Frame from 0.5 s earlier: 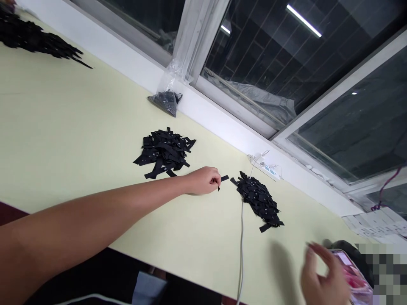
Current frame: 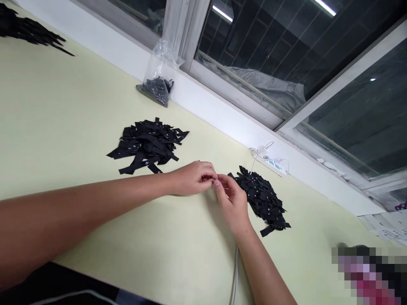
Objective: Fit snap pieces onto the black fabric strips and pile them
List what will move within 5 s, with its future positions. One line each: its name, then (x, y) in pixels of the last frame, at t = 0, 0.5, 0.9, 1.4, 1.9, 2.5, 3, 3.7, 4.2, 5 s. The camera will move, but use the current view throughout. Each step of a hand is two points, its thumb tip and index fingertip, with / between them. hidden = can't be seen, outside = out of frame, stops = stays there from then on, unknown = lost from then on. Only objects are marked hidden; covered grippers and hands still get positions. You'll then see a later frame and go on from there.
right hand: (214, 182)/(211, 176) (218, 183)/(213, 181) (218, 184)/(212, 179) (212, 182)/(213, 179) (215, 179)/(214, 182) (215, 182)/(215, 182) (214, 180)/(216, 184) (213, 178)/(210, 184) (213, 180)/(210, 184) (221, 178)/(220, 182)

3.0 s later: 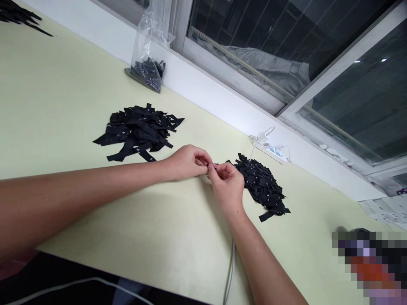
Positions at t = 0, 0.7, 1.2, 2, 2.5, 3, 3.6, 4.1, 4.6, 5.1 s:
black fabric strip: (213, 166) (207, 167) (204, 167) (212, 165) (216, 158) (218, 161) (218, 160) (219, 160) (214, 162) (218, 162)
left hand: (208, 171)/(212, 168) (206, 167)/(207, 166) (204, 164)/(207, 165) (204, 163)/(207, 166) (210, 160)/(207, 159) (211, 163)/(216, 165) (214, 166)/(220, 167) (212, 162)/(217, 164) (212, 155)/(214, 153) (212, 165)/(213, 166)
right hand: (209, 166)/(212, 171) (208, 165)/(206, 170) (208, 166)/(205, 171) (217, 165)/(216, 169) (222, 161)/(221, 166) (224, 159)/(226, 163) (225, 158)/(225, 163) (223, 158)/(226, 161) (221, 161)/(224, 161) (220, 161)/(219, 161)

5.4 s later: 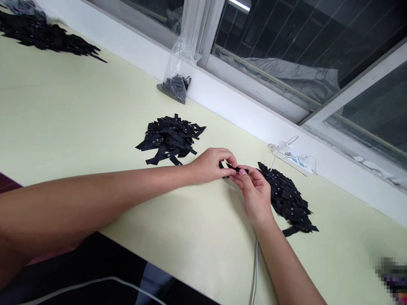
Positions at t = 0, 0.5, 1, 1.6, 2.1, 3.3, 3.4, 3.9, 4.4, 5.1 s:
black fabric strip: (237, 169) (234, 167) (233, 158) (231, 162) (231, 162) (236, 177) (236, 176) (234, 173) (236, 174) (262, 169)
left hand: (234, 171)/(236, 170) (233, 169)/(233, 170) (231, 158)/(230, 160) (231, 163)/(229, 164) (230, 163)/(229, 165) (234, 176)/(234, 179) (234, 175)/(234, 177) (232, 174)/(232, 175) (232, 174)/(231, 175) (234, 173)/(234, 168)
right hand: (242, 170)/(239, 167) (242, 170)/(237, 167) (229, 179)/(226, 175) (223, 187)/(219, 186) (223, 187)/(220, 188) (238, 172)/(245, 173) (238, 172)/(244, 173) (237, 174)/(241, 173) (232, 176)/(239, 173) (260, 171)/(260, 167)

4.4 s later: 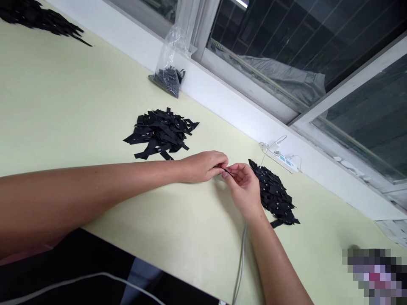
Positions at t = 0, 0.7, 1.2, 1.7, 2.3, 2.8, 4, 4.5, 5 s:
black fabric strip: (227, 171) (252, 166) hidden hidden hidden hidden hidden hidden hidden
black fabric strip: (214, 166) (214, 166) (214, 166) (214, 166) (223, 168) (226, 169) (225, 171) (232, 169) (224, 168)
left hand: (223, 171)/(222, 172) (225, 170)/(225, 165) (215, 160)/(218, 158) (212, 162)/(213, 165) (228, 167)/(227, 169) (230, 173)/(227, 173) (228, 174)/(226, 174) (225, 167)/(230, 163) (221, 175)/(232, 175)
right hand: (223, 173)/(230, 170) (250, 169)/(250, 165) (287, 185)/(294, 181) (235, 173)/(233, 170) (229, 173)/(228, 171) (235, 173)/(229, 170) (228, 175)/(230, 175) (231, 171)/(235, 171) (227, 174)/(233, 171)

